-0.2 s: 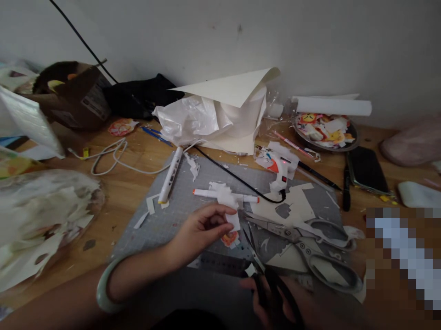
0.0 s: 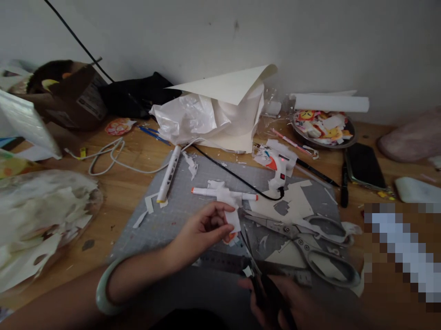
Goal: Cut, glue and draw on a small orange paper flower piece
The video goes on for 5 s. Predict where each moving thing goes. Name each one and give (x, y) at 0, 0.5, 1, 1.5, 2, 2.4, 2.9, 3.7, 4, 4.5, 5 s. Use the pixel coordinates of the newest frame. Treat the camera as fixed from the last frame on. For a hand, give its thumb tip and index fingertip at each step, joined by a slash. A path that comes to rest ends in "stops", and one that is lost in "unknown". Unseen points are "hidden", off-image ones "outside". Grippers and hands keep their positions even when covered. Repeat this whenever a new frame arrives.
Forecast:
black-handled scissors: (260, 277) (256, 283) (256, 285) (256, 279) stops
small white paper piece: (233, 221) (235, 232) (236, 234) (235, 234) (236, 237) (236, 236) stops
left hand: (237, 227)/(234, 212) (240, 243)/(235, 224) (243, 244)/(235, 225) (239, 242)/(231, 228) (239, 243)/(231, 229) (240, 243)/(232, 231) (240, 239)/(232, 228) (241, 243)/(228, 225) (242, 247)/(230, 229) (242, 246)/(230, 230) (241, 243)/(228, 229)
right hand: (260, 317)/(242, 309) (252, 324)/(236, 315) (248, 314)/(245, 316) (256, 306)/(232, 290) (255, 314)/(230, 289) (250, 300)/(231, 288) (251, 295)/(233, 289) (260, 310)/(244, 301) (257, 305)/(246, 301) (248, 305)/(247, 303) (251, 310)/(246, 301)

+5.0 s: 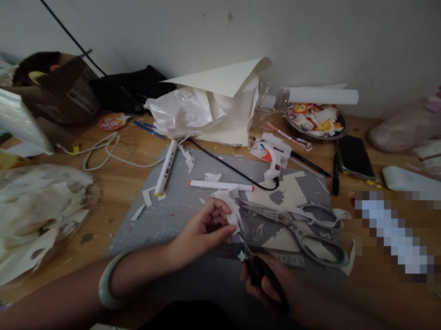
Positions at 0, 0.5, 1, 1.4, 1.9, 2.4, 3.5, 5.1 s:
left hand: (238, 228)/(226, 216) (241, 229)/(223, 222) (239, 227)/(223, 219) (192, 174)/(193, 173) (214, 204)/(222, 205) (234, 224)/(241, 205) (236, 231)/(237, 206) (236, 231)/(237, 202)
right hand: (249, 288)/(244, 282) (253, 268)/(252, 285) (255, 270)/(255, 286) (264, 272)/(252, 283) (260, 260)/(250, 277) (253, 260)/(255, 282) (247, 282)/(248, 288) unknown

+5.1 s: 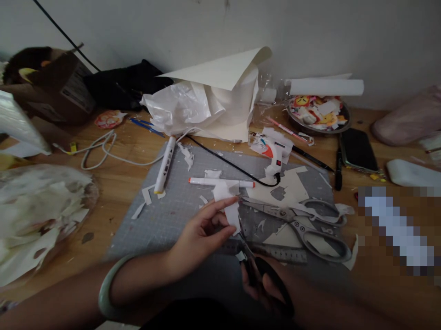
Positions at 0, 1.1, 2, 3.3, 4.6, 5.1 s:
left hand: (236, 229)/(238, 199) (238, 228)/(238, 199) (237, 236)/(241, 202) stops

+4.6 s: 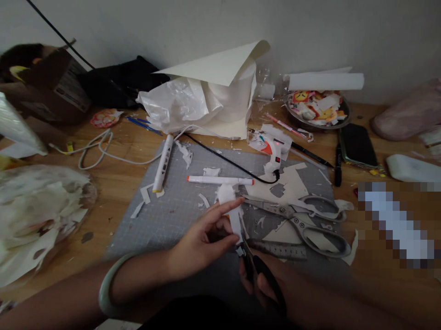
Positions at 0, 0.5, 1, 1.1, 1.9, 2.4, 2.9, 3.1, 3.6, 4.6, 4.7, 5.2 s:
right hand: (243, 284)/(245, 283) (244, 282)/(251, 282) (244, 275)/(254, 287) (249, 272)/(255, 287) (247, 278)/(250, 283) (249, 274)/(252, 285) (254, 279)/(241, 279) (247, 283)/(245, 283) (241, 284)/(252, 284) (245, 281)/(247, 283) (245, 282)/(246, 283) (246, 278)/(246, 280)

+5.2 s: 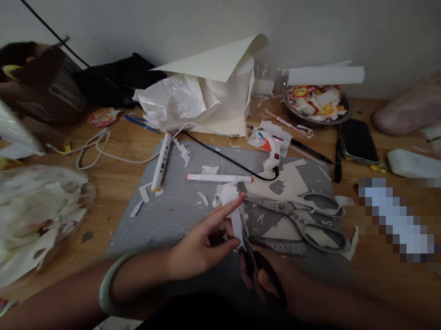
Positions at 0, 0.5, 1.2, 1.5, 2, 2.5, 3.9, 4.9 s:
small white paper piece: (236, 223) (234, 221) (233, 220) (234, 222) (234, 222) (233, 219) (233, 221) (220, 199)
left hand: (238, 244)/(243, 195) (238, 241)/(240, 192) (239, 243)/(239, 192) (239, 244)/(240, 192) (238, 242)/(239, 192) (239, 240)/(238, 190) (237, 240)/(239, 192) (227, 214)/(225, 180)
right hand: (246, 276)/(246, 278) (247, 272)/(250, 280) (240, 281)/(245, 280) (243, 277)/(252, 282) (250, 271)/(250, 283) (246, 275)/(249, 278) (245, 265)/(254, 278) (258, 265)/(256, 278)

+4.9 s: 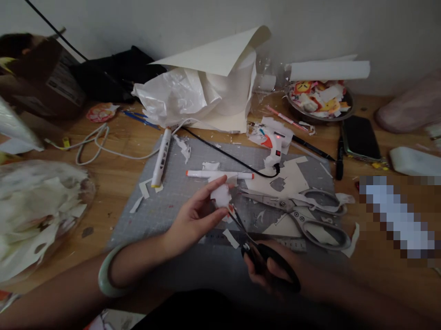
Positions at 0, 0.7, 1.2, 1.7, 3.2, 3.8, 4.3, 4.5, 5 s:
black-handled scissors: (256, 250) (258, 246) (258, 245) (258, 247) (258, 256) (256, 256) (252, 262) stops
small white paper piece: (221, 196) (216, 194) (220, 200) (222, 203) (232, 220) (235, 223) (234, 220) (233, 223) (232, 230)
left hand: (228, 212)/(226, 177) (221, 204)/(221, 174) (226, 214)/(227, 179) (228, 220)/(229, 180) (230, 240)/(249, 199) (236, 246)/(253, 200) (236, 245)/(252, 202) (235, 244)/(252, 210) (239, 244)/(255, 227)
right hand: (260, 262)/(256, 275) (272, 249)/(259, 272) (274, 248)/(260, 273) (276, 251)/(261, 275) (282, 265)/(264, 286) (287, 266)/(253, 294) (283, 304)/(241, 299) (282, 290)/(244, 301) (288, 284)/(249, 299)

